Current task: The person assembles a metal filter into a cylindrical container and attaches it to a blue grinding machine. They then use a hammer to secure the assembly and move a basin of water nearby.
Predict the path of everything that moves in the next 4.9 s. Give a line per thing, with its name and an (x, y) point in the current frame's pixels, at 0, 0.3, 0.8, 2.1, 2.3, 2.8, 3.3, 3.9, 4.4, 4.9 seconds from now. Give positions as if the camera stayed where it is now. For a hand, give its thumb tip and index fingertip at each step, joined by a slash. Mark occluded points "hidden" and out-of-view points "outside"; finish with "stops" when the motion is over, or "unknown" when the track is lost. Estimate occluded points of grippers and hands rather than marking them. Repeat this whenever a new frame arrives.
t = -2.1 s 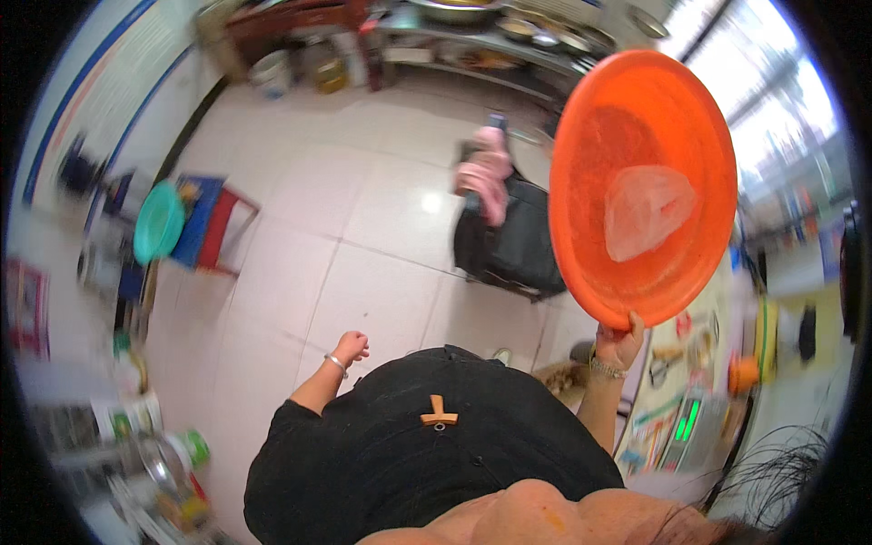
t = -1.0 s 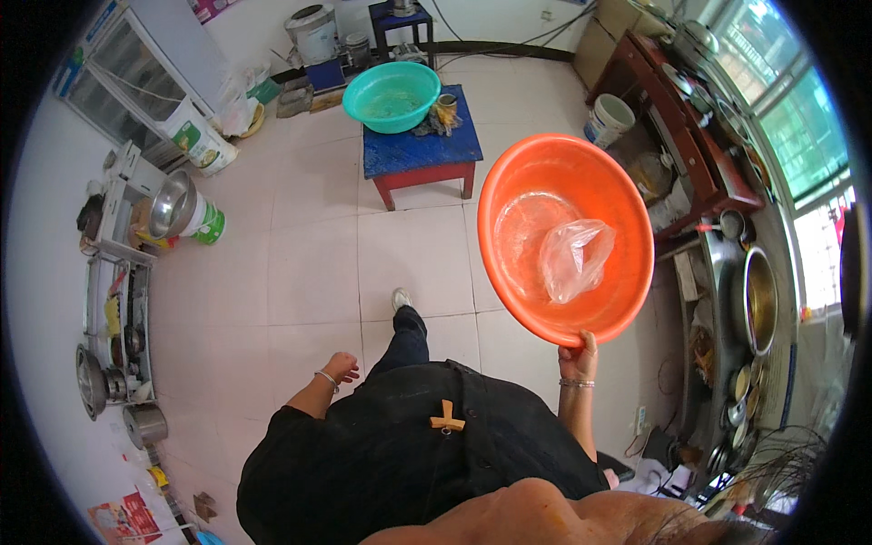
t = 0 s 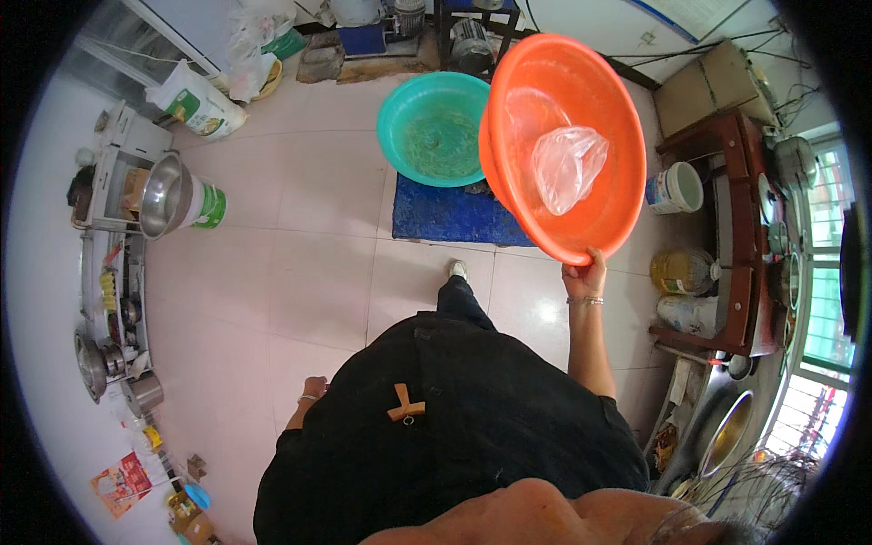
orange plastic basin with a clear bag inside: (564, 149) (576, 125) (601, 198) (442, 131) (449, 136) (452, 124) stops
left hand: (328, 375)/(325, 378) (342, 266)/(340, 272) (426, 167)/(427, 160) (348, 129)/(353, 124) (361, 123)/(368, 120) (430, 144)/(435, 142) (421, 133)/(423, 114) (374, 156)/(373, 148) (419, 134)/(424, 133) (464, 182)/(470, 182)
right hand: (590, 244)/(590, 245) (604, 212)/(603, 211) (601, 286)/(600, 280) (476, 175)/(477, 172) (476, 185)/(475, 188) (436, 138)/(422, 138) (474, 92)/(467, 95) outside (505, 311)/(508, 316) (464, 366)/(462, 368)

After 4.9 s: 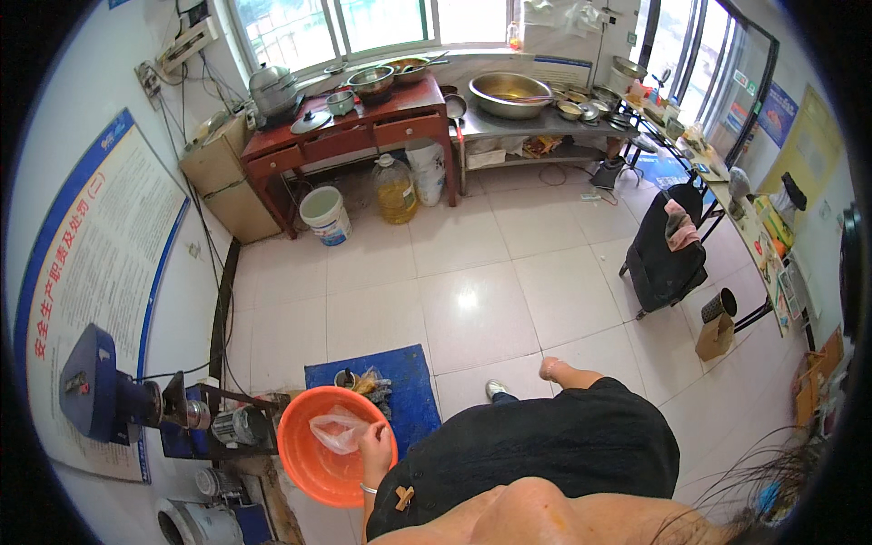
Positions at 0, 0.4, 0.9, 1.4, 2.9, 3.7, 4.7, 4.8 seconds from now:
left hand: (388, 427)/(386, 422) (420, 426)/(414, 423) (450, 362)/(444, 357) (455, 346)/(450, 344) (484, 313)/(478, 316) (661, 276)/(660, 276) (733, 290)/(732, 290) (735, 288)/(734, 288)
right hand: (547, 371)/(549, 372) (523, 335)/(519, 336) (579, 355)/(576, 359) (584, 401)/(580, 404) (601, 403)/(598, 406) (661, 371)/(657, 374) (717, 378)/(715, 380) (723, 368)/(719, 370)

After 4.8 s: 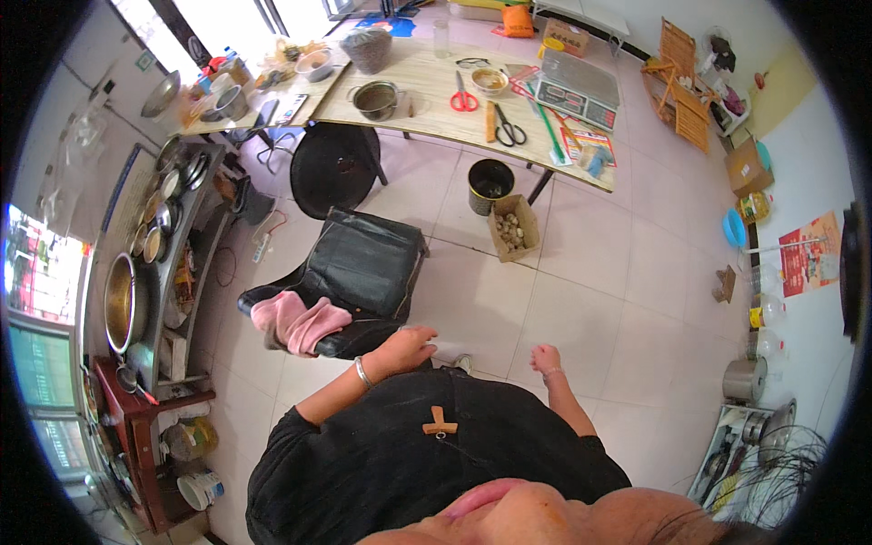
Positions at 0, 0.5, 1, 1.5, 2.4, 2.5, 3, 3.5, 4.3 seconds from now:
small two-handled metal pot: (375, 99) (375, 99) (375, 99) (377, 110) (474, 105) (498, 107) (524, 127) (537, 146) (529, 110)
small wooden-handled awl: (407, 105) (407, 105) (407, 105) (407, 105) (407, 105) (407, 105) (407, 105) (407, 105) (353, 95)
left hand: (434, 348)/(435, 335) (431, 246)/(431, 239) (386, 223)/(382, 221) (404, 228)/(397, 229) (385, 196)/(384, 192) (391, 191)/(390, 187) (426, 161)/(424, 158) (416, 138)/(410, 140) (357, 103)/(353, 103)
right hand: (534, 348)/(531, 355) (502, 233)/(499, 236) (429, 112)/(427, 116) (393, 109)/(398, 111) (497, 117)/(499, 121) (519, 119)/(520, 124) (546, 138)/(545, 141) (556, 146)/(558, 150) (468, 96)/(469, 97)

